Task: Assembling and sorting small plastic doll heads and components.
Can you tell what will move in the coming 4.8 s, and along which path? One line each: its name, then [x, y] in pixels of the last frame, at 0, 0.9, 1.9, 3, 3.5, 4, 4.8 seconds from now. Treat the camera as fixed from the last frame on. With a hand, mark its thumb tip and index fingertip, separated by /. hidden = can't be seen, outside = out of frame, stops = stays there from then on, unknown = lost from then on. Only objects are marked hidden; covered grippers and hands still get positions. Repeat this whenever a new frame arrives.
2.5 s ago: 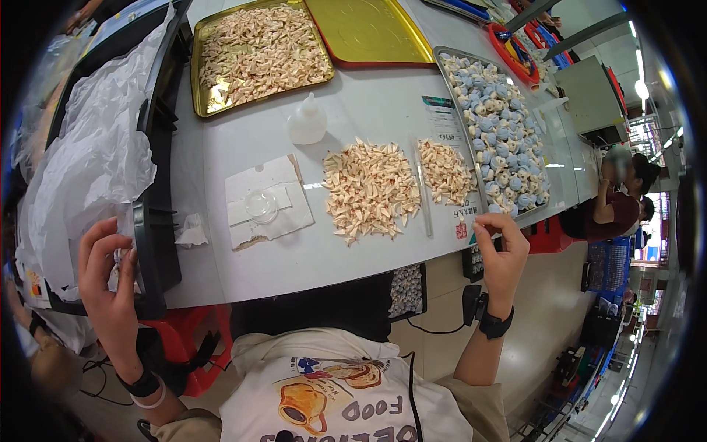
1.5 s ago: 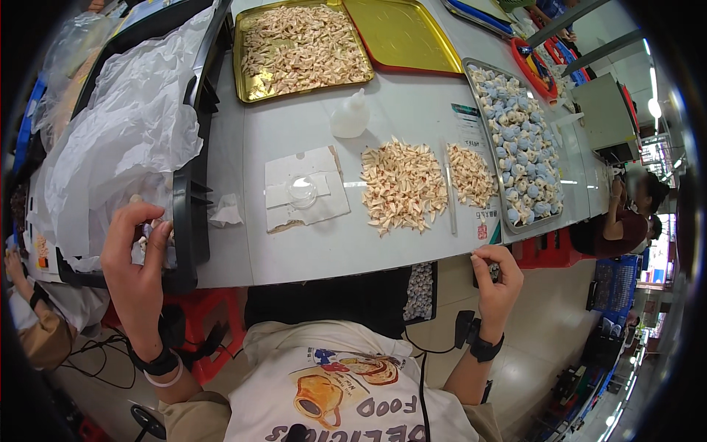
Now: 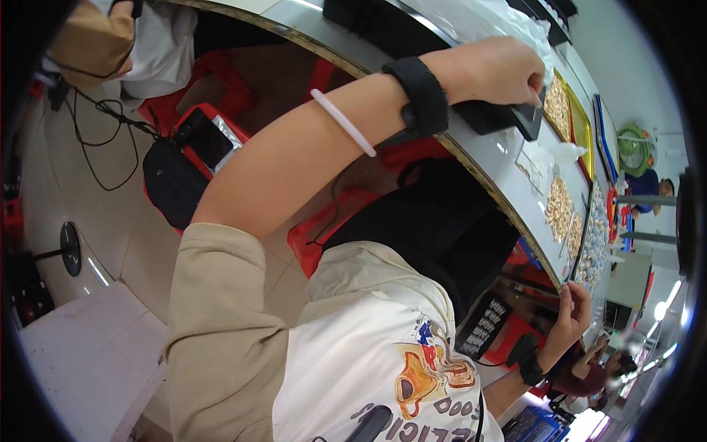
blue and cream doll head: hidden hidden hidden [537, 219] [540, 198] stops
small cream plastic doll part: hidden hidden hidden [583, 221] [548, 168] [558, 175] [544, 200]
left hand: [535, 102]/[529, 89] [545, 103]/[537, 92] [562, 102]/[548, 86] [536, 237]/[546, 220] [544, 211]/[548, 200] [539, 210]/[544, 190] [536, 215]/[543, 188]
right hand: [568, 291]/[569, 289] [558, 292]/[559, 290] [557, 284]/[558, 282] [585, 223]/[588, 221] [554, 176]/[557, 168] [561, 180]/[566, 171] [537, 205]/[550, 196]

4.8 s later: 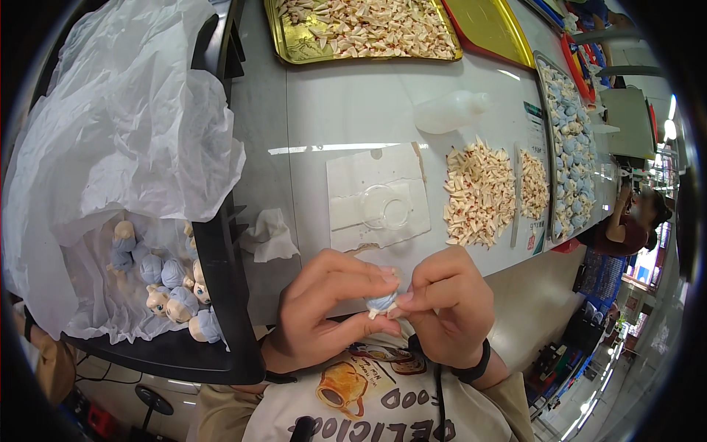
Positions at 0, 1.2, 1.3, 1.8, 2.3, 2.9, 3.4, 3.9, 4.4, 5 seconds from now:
blue and cream doll head: [381, 303] [381, 297] [382, 298] [383, 300] [384, 301] [384, 298] [392, 289] [383, 296] [376, 296] [377, 290]
small cream plastic doll part: hidden hidden hidden [491, 209] [501, 216] [488, 217] [406, 214] [429, 270] [390, 296] hidden
left hand: [392, 327]/[390, 284] [393, 321]/[392, 278] [394, 322]/[393, 279] [395, 328]/[392, 287] [397, 327]/[395, 287] [397, 323]/[390, 283] [401, 331]/[404, 314] [388, 322]/[384, 278] [386, 324]/[382, 276] [374, 314]/[353, 255]
right hand: [391, 306]/[403, 300] [490, 216]/[491, 210] [490, 216]/[492, 212] [497, 210]/[499, 205] [506, 223]/[511, 209] [489, 225]/[497, 213] [435, 232]/[430, 214] [434, 275]/[440, 261] [400, 300]/[403, 294] [400, 317]/[404, 283]

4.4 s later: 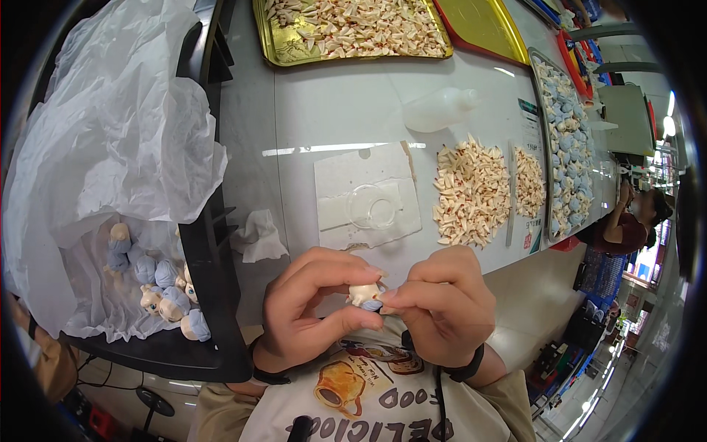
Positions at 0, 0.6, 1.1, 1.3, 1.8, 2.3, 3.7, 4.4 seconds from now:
blue and cream doll head: [366, 296] [366, 290] [527, 235] [565, 214] [556, 229] hidden hidden hidden
left hand: [376, 324]/[371, 276] [365, 314]/[342, 255] [357, 290]/[355, 244] [357, 276]/[361, 247] [220, 426]/[218, 401] [133, 284]/[133, 259] [323, 294]/[326, 286] [329, 286]/[329, 269]
right hand: [390, 300]/[392, 294] [390, 317]/[391, 283] [519, 247]/[531, 224] [564, 217]/[567, 204] [553, 242]/[562, 226] [520, 288]/[525, 280] [447, 277]/[456, 265] [462, 257]/[470, 242]

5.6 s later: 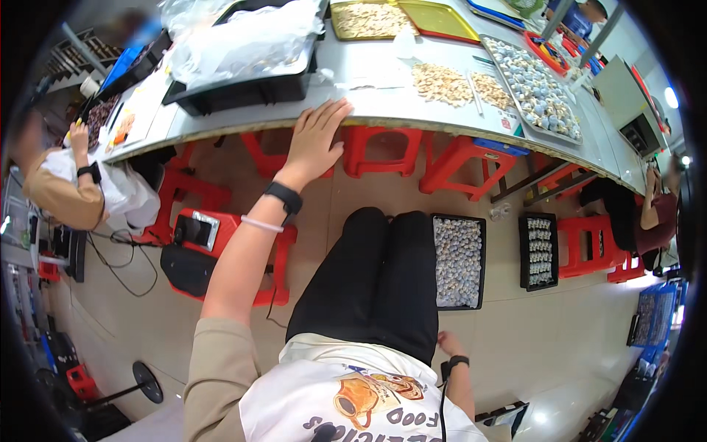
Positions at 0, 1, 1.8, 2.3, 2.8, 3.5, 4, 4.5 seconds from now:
left hand: [339, 142]/[352, 109] [365, 191]/[364, 192] [322, 197]/[318, 191] [334, 197]/[332, 193] [334, 205]/[333, 199] [388, 169]/[387, 169] [399, 138]/[398, 140] [384, 144]/[383, 146]
right hand: [438, 336]/[438, 336] [398, 376]/[401, 381] [412, 389]/[408, 393] [401, 404]/[397, 405] [412, 403]/[408, 406] [416, 400]/[410, 403] [409, 396]/[404, 398] [403, 412]/[397, 415]

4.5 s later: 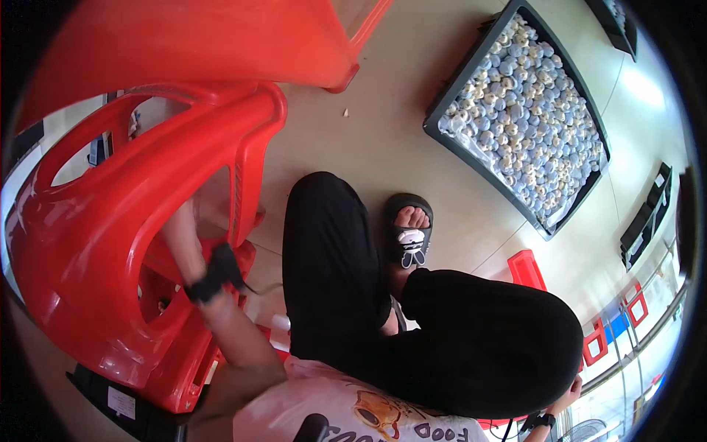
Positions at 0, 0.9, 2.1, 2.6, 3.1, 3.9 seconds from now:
left hand: [186, 200]/[191, 198] [346, 108]/[340, 103] unknown
right hand: [574, 374]/[571, 374] [572, 378]/[570, 373] [580, 355]/[575, 353] [583, 365]/[580, 356] stops

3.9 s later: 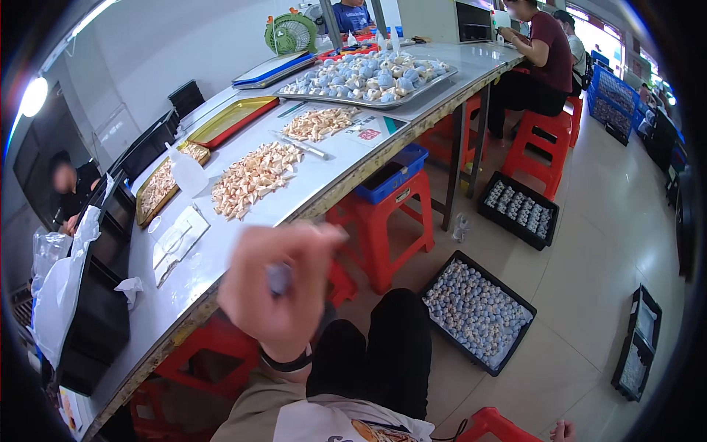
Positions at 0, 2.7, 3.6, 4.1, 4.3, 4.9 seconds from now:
red plastic stool: [337, 284] [337, 284] [290, 277] [293, 298] [301, 315] [337, 345]
left hand: [326, 228]/[306, 236] [301, 344]/[300, 332] [222, 305]/[228, 299] [240, 295]/[246, 290] [251, 296]/[256, 292] [238, 339]/[238, 329]

